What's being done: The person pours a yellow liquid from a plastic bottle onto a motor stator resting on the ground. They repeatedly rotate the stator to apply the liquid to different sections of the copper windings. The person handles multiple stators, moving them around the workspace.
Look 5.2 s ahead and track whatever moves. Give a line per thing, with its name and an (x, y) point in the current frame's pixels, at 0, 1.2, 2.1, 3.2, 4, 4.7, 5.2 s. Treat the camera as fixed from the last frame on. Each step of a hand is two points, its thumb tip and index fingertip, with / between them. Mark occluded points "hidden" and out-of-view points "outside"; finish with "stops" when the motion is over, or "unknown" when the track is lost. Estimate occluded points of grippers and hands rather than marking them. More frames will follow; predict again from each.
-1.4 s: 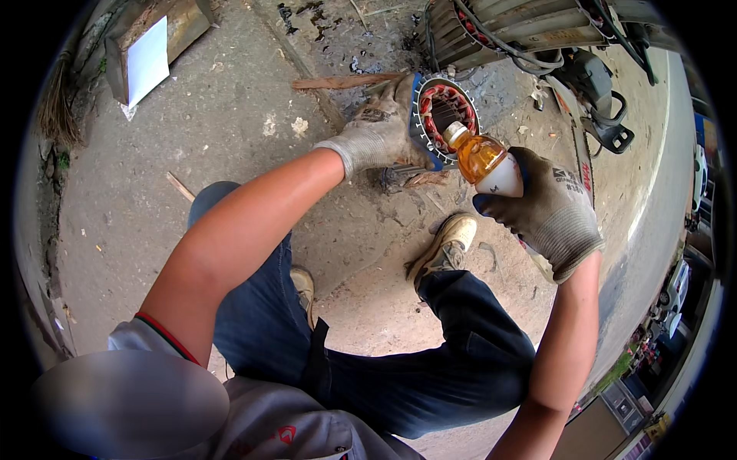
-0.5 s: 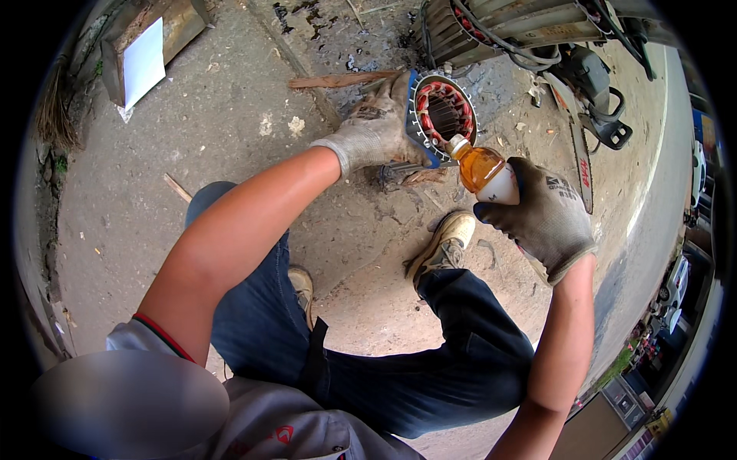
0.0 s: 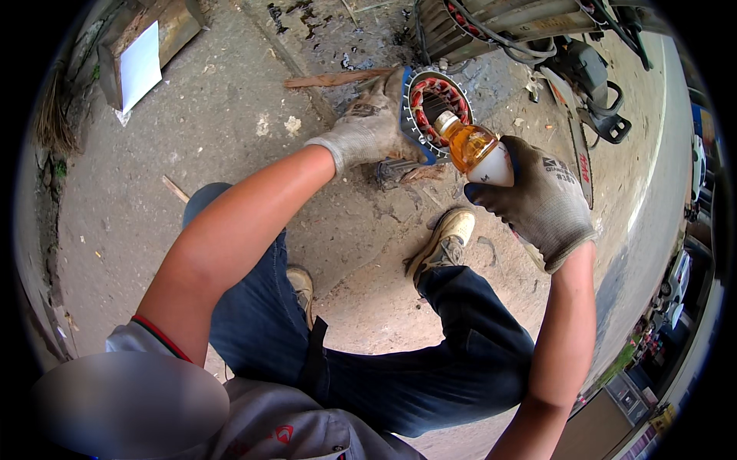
plastic bottle of yellow liquid: (488, 163) (498, 181) (495, 175) (494, 182) (495, 183) (498, 178) (504, 180)
left hand: (424, 167)/(396, 67) (424, 165)/(402, 73) (422, 169)/(394, 73) (416, 163)/(401, 93) (423, 164)/(398, 76) (429, 165)/(403, 68) (422, 168)/(400, 69)
right hand: (480, 190)/(500, 158) (492, 208)/(511, 167) (488, 204)/(506, 159) (489, 209)/(506, 167) (490, 209)/(507, 168) (490, 204)/(510, 169) (495, 205)/(514, 167)

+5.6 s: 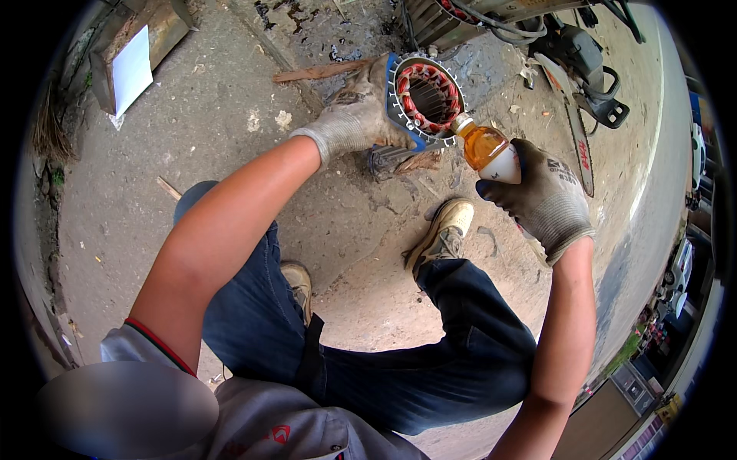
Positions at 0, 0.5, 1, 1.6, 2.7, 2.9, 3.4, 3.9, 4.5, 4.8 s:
finned metal motor stator with red windings: (420, 102) (420, 102) (420, 102) (419, 104) (410, 115) (401, 128) (385, 128) (413, 128) (403, 121) (388, 131)
plastic bottle of yellow liquid: (500, 163) (504, 163) (502, 158) (503, 150) (490, 152) (475, 167) (446, 185) (450, 215) (464, 183) (449, 197)
left hand: (415, 152)/(389, 57) (418, 156)/(389, 57) (417, 157)/(387, 57) (406, 155)/(395, 70) (392, 113)/(377, 68) (354, 95)/(369, 82) (332, 70)/(364, 76) (393, 50)/(402, 56) (379, 172)/(373, 103) (354, 184)/(361, 115)
right hand: (490, 189)/(510, 152) (494, 185)/(514, 155) (494, 180)/(513, 154) (492, 169)/(513, 142) (478, 164)/(489, 127) (467, 174)/(467, 136) (442, 215)/(439, 154) (446, 235)/(444, 183) (456, 192)/(459, 151) (448, 201)/(452, 160)

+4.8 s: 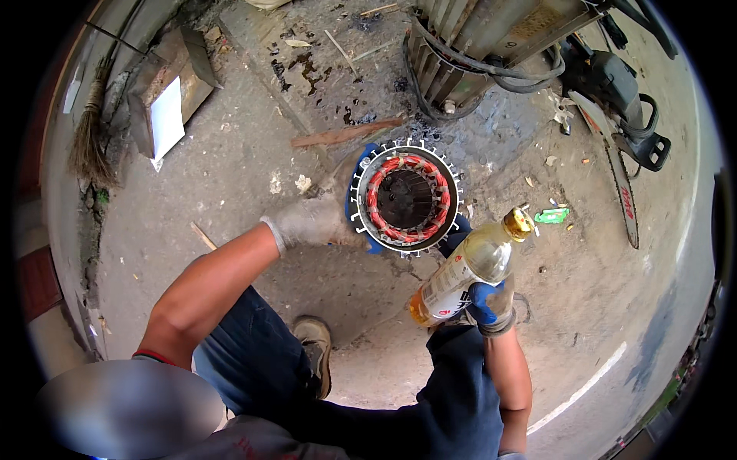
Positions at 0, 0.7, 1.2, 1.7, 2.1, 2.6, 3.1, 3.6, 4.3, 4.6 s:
finned metal motor stator with red windings: (407, 198) (442, 206) (447, 220) (447, 221) (448, 218) (448, 217) (447, 215) stops
plastic bottle of yellow liquid: (466, 271) (537, 299) (515, 284) (514, 283) (513, 281) (515, 276) (518, 271) (521, 261) (525, 262) (529, 253)
left hand: (367, 253)/(378, 181) (407, 252)/(416, 149) (414, 256)/(424, 164) (414, 259)/(425, 164) (415, 265)/(429, 162) (416, 262)/(427, 159) (414, 262)/(425, 158) (410, 256)/(421, 158) (410, 252)/(421, 153) (411, 253)/(422, 151)
right hand: (463, 276)/(473, 230) (513, 311)/(533, 279) (496, 308)/(528, 265) (497, 306)/(528, 266) (496, 305)/(528, 265) (498, 299)/(531, 260) (501, 294)/(533, 257) (504, 285)/(539, 246) (509, 285)/(541, 251) (511, 275)/(543, 244)

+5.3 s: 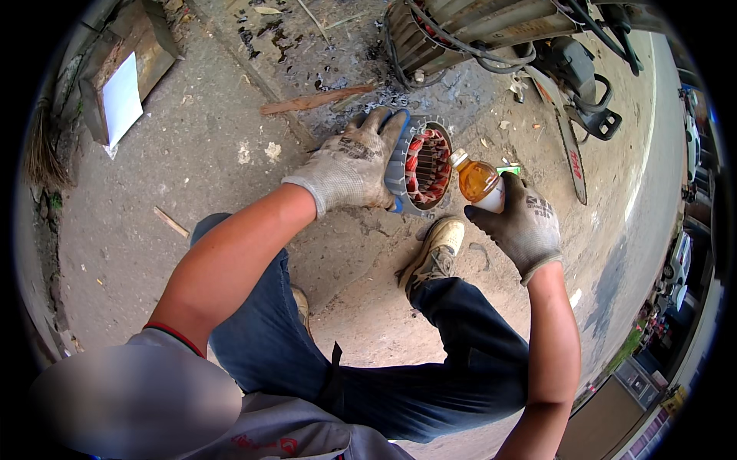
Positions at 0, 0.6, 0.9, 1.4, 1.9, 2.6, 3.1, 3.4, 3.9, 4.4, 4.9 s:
finned metal motor stator with red windings: (416, 164) (416, 163) (416, 164) (416, 163) (417, 155) (417, 154) (416, 153) (409, 152) (401, 145) stops
plastic bottle of yellow liquid: (488, 193) (494, 187) (495, 183) (492, 180) (488, 173) (486, 172) (489, 167) (489, 163) (489, 164) (490, 162) (488, 157)
left hand: (387, 211)/(394, 111) (392, 201)/(393, 109) (391, 202)/(393, 108) (392, 202)/(392, 108) (395, 195)/(388, 103) (391, 203)/(386, 97) (392, 205)/(386, 102) (385, 192)/(398, 94) (387, 150)/(407, 87) (398, 122)/(415, 77) (394, 129)/(418, 80)
right hand: (476, 212)/(501, 183) (478, 205)/(504, 180) (480, 201)/(504, 176) (477, 196)/(500, 175) (473, 191)/(501, 166) (473, 190)/(501, 163) (474, 184)/(501, 165) (474, 182)/(501, 162) (475, 182)/(501, 161) (479, 179)/(503, 159) (477, 175)/(502, 157)

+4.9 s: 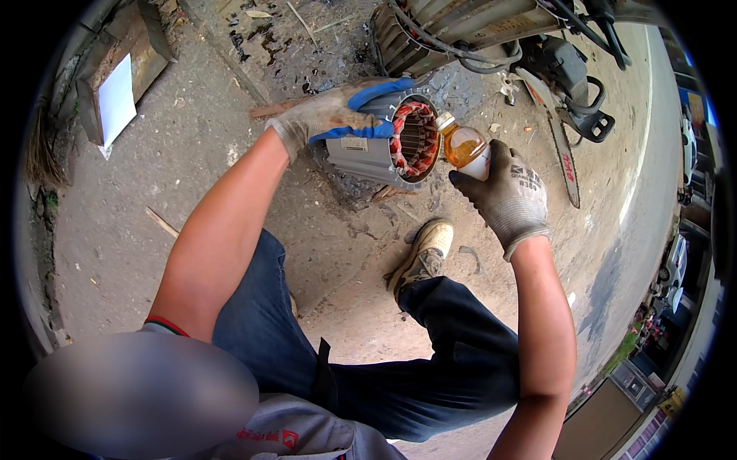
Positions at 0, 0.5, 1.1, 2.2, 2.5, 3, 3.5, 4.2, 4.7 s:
finned metal motor stator with red windings: (387, 141) (388, 142) (387, 141) (390, 142) (388, 142) (387, 141) (386, 133) (348, 139) (361, 164)
plastic bottle of yellow liquid: (473, 159) (474, 155) (476, 159) (480, 166) (479, 175) (475, 190) (465, 195) (410, 184) (399, 241)
left hand: (377, 131)/(403, 82) (377, 130)/(403, 82) (378, 130)/(402, 84) (392, 114)/(410, 85) (393, 111)/(409, 83) (398, 101)/(411, 83) (386, 85)/(402, 79) (306, 83)/(335, 86) (368, 96)/(380, 102)
right hand: (462, 177)/(488, 158) (461, 174)/(488, 157) (464, 178)/(492, 162) (469, 185)/(495, 169) (469, 195)/(494, 176) (464, 212)/(489, 187) (444, 209)/(469, 187) (408, 193)/(399, 160) (395, 259)/(388, 215)

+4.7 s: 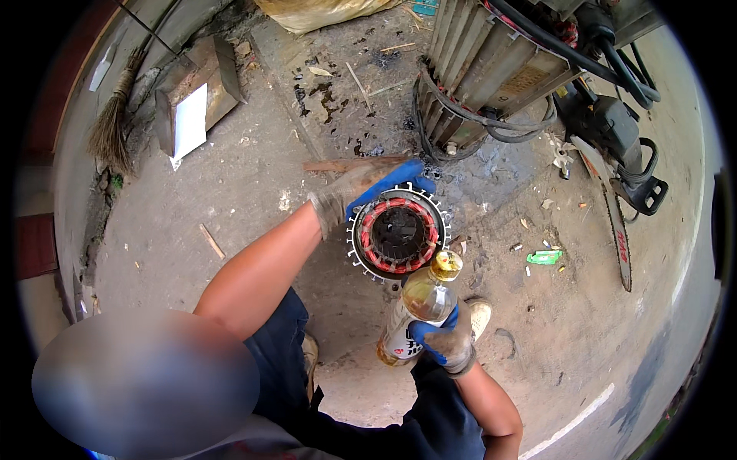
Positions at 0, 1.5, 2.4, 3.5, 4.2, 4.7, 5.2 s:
finned metal motor stator with red windings: (397, 231) (441, 225) (448, 227) (447, 223) (445, 222) (444, 220) hidden
plastic bottle of yellow liquid: (417, 312) (516, 304) (515, 282) (518, 276) (518, 258) (517, 253) (515, 246)
left hand: (408, 164)/(425, 171) (418, 273)/(424, 175) (423, 276)/(435, 176) (420, 265)/(426, 166) (420, 271)/(427, 173) (425, 270)/(423, 173) unknown
right hand: (407, 329)/(413, 284) (489, 309)/(520, 285) (493, 300)/(524, 282) (498, 295)/(529, 267) (496, 277)/(528, 257) (497, 272)/(529, 251) (496, 266)/(529, 241)

